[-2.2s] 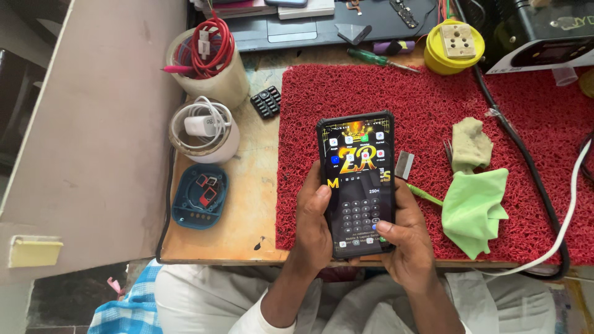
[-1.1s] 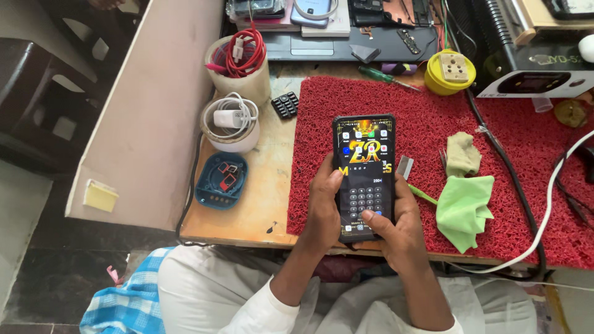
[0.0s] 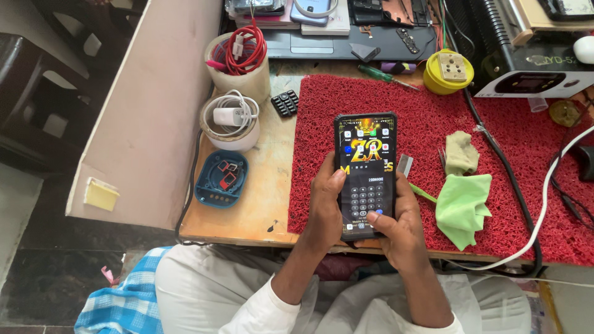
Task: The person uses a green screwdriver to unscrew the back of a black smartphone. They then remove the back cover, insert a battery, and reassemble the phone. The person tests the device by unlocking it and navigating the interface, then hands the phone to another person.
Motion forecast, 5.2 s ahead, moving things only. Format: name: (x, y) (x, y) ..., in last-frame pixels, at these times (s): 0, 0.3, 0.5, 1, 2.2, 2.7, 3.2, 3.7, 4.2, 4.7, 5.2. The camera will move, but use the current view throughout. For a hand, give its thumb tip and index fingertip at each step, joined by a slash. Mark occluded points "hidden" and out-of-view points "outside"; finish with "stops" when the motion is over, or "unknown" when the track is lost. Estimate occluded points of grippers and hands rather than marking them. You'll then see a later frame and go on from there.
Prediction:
black smartphone: (366, 175) (365, 175) (364, 176) (364, 176) (364, 175) (362, 175) (363, 174) (360, 180) (353, 176) (347, 178) (340, 174)
left hand: (339, 170)/(358, 156) (339, 170)/(358, 157) (339, 170)/(358, 156) (339, 170)/(356, 154) (340, 171)/(357, 156) (337, 169)/(356, 155) (335, 165)/(354, 150) (323, 159)/(351, 149) (315, 152)/(349, 151) (308, 160)/(343, 156) (303, 156)/(336, 151)
right hand: (372, 215)/(379, 169) (390, 217)/(375, 167) (388, 214)/(374, 168) (384, 208)/(373, 169) (372, 216)/(378, 168) (371, 215)/(377, 167) (371, 213)/(375, 167) (420, 189)/(372, 175) (403, 299)/(401, 283) (412, 310)/(409, 296) (405, 217)/(442, 163)

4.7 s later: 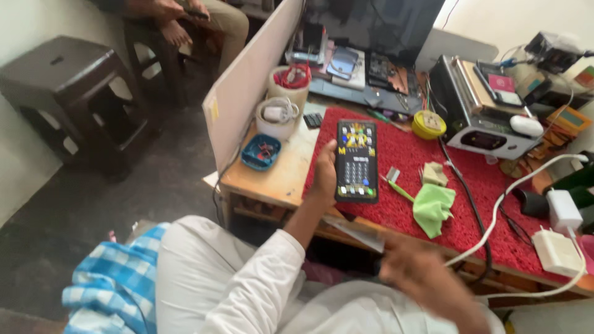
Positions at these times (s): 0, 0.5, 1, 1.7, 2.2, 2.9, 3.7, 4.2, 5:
black smartphone: (356, 161) (351, 160) (373, 165) (354, 157) stops
light green cloth: (432, 208) (432, 208) (432, 208) (432, 208) (432, 208) (432, 208) (432, 208) (428, 198) (449, 186)
small lime-green brush: (400, 190) (400, 190) (400, 190) (400, 190) (400, 190) (400, 190) (400, 190) (400, 190) (443, 151)
beige rag: (433, 173) (433, 173) (433, 173) (433, 173) (433, 173) (433, 173) (433, 173) (433, 173) (433, 153)
left hand: (333, 142)/(357, 145) (329, 141)/(352, 144) (346, 144)/(368, 142) (331, 137)/(353, 138) stops
right hand: (389, 272)/(387, 265) (393, 188)/(421, 149) (407, 209)/(432, 178) (396, 137)/(406, 95) (399, 159)/(398, 138) (380, 166)/(373, 152) (420, 94)/(410, 70) (406, 191)/(408, 185) (445, 165)/(449, 159)

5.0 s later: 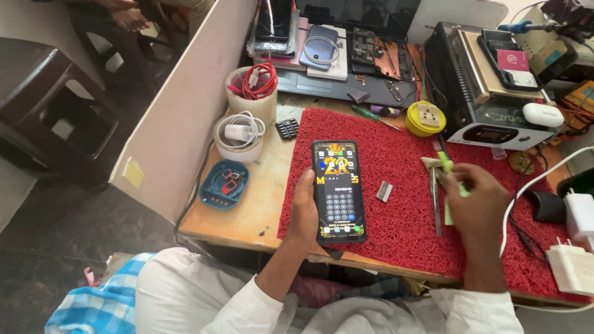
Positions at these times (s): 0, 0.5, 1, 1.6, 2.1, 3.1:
black smartphone: (338, 191) (342, 192) (337, 169) stops
light green cloth: (455, 199) (461, 214) (467, 217) (470, 220) (477, 216) (431, 173)
small lime-green brush: (445, 162) hidden hidden (459, 189) (459, 189) hidden
beige rag: (433, 165) (444, 176) (444, 176) (444, 176) (444, 176) hidden
left hand: (308, 171)/(333, 168) (312, 170)/(336, 171) (326, 160)/(313, 155) (384, 327)/(375, 315) (361, 307)/(359, 304) (436, 263)/(425, 258)
right hand: (449, 179)/(453, 170) (422, 225)/(435, 223) (433, 225)/(441, 221) (433, 221)/(446, 211) (441, 220)/(447, 212) (438, 173)/(429, 151)

